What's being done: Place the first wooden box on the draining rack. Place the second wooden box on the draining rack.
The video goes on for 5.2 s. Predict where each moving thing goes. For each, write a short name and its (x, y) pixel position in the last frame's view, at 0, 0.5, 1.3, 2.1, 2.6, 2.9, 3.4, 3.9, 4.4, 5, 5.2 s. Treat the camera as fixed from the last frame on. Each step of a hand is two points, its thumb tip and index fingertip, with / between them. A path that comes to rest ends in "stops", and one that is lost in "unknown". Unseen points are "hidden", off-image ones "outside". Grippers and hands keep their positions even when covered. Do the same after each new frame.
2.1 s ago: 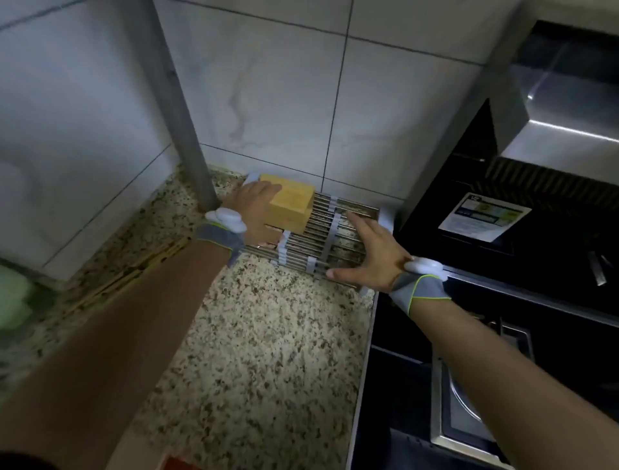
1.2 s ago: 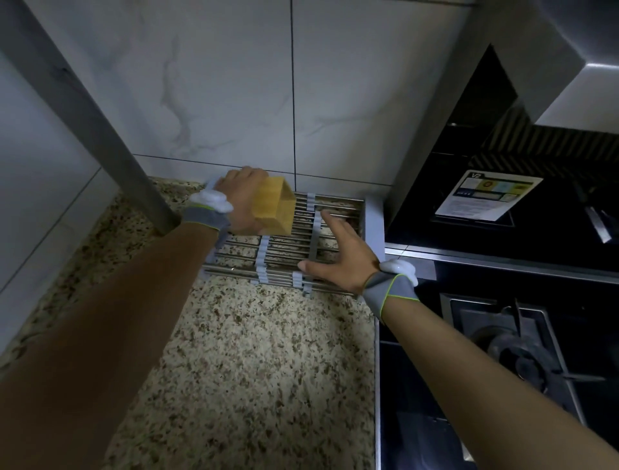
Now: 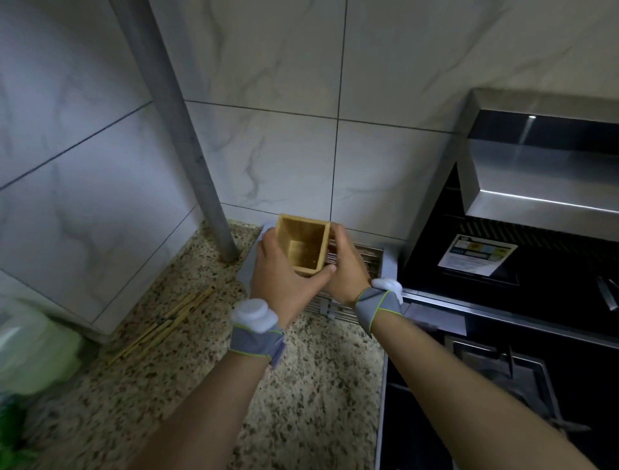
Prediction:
square wooden box: (302, 245) (293, 231) (288, 238) stops
left hand: (335, 265)/(287, 228) (312, 227)/(280, 215) (306, 234)/(276, 223) (331, 298)/(298, 255) (451, 367)/(411, 294) outside/(595, 374) outside outside outside outside outside
right hand: (304, 267)/(315, 230) (341, 288)/(353, 245) (345, 301)/(355, 261) (368, 305)/(398, 260) (510, 373)/(536, 309) outside outside outside outside outside outside

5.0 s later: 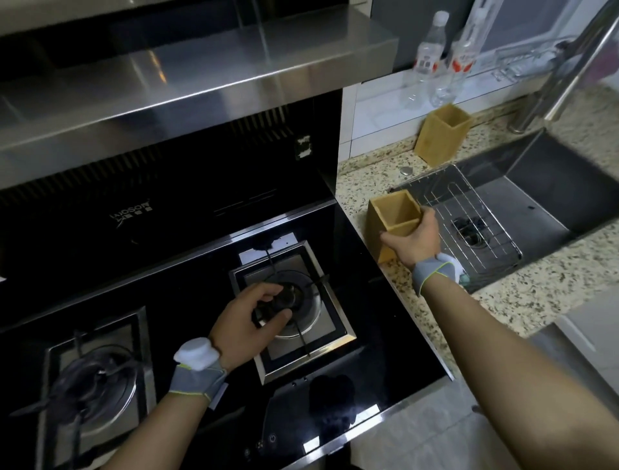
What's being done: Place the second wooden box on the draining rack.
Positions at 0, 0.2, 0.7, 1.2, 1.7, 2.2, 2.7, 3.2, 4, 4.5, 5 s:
square wooden box: (393, 224) (375, 216) (208, 287) outside outside outside outside outside outside outside outside
left hand: (287, 313)/(284, 293) (283, 315)/(275, 286) (215, 345)/(146, 284) outside outside outside outside outside outside outside outside
right hand: (378, 233)/(412, 211) (362, 236)/(393, 201) (201, 327)/(212, 263) outside outside outside outside outside outside outside outside

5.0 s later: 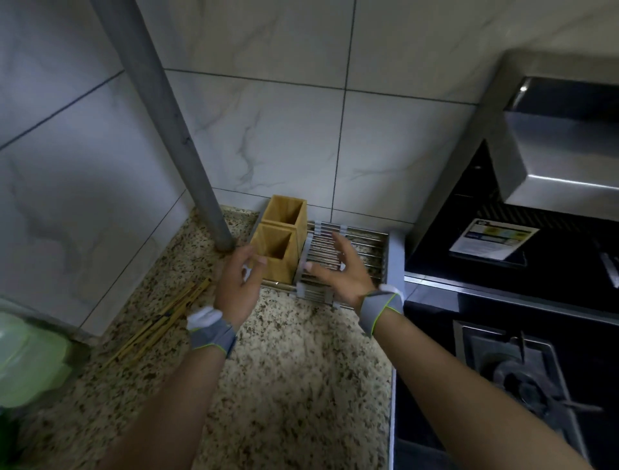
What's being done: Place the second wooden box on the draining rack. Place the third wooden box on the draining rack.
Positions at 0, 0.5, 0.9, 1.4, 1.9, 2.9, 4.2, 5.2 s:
left hand: (265, 257)/(258, 243) (390, 320)/(375, 276) (574, 410)/(530, 339) outside outside outside outside outside
right hand: (306, 263)/(333, 230) (424, 321)/(449, 267) (611, 422)/outside outside outside outside outside outside

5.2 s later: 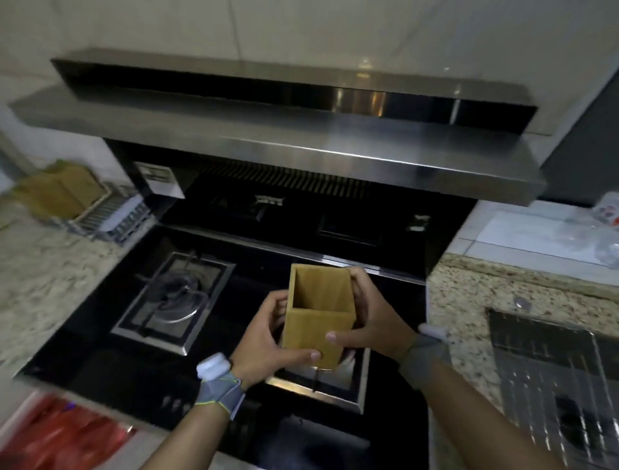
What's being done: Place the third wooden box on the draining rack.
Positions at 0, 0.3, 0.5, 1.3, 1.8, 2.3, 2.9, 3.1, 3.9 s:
square wooden box: (319, 314) (168, 328) (87, 338) (25, 254) (39, 211) (55, 168) (83, 176) stops
left hand: (326, 355)/(306, 299) (170, 368)/(152, 316) (79, 376)/(64, 325) (13, 276)/(8, 247) (35, 238)/(32, 207) (45, 183)/(47, 168) (76, 186)/(70, 180) (77, 187)/(74, 185) (70, 181)/(73, 185)
right hand: (333, 331)/(342, 281) (158, 349)/(177, 289) (78, 360)/(99, 299) (22, 263)/(31, 225) (20, 217)/(37, 188) (45, 177)/(72, 156) (83, 189)/(103, 169) (82, 190)/(105, 170) (72, 189)/(109, 165)

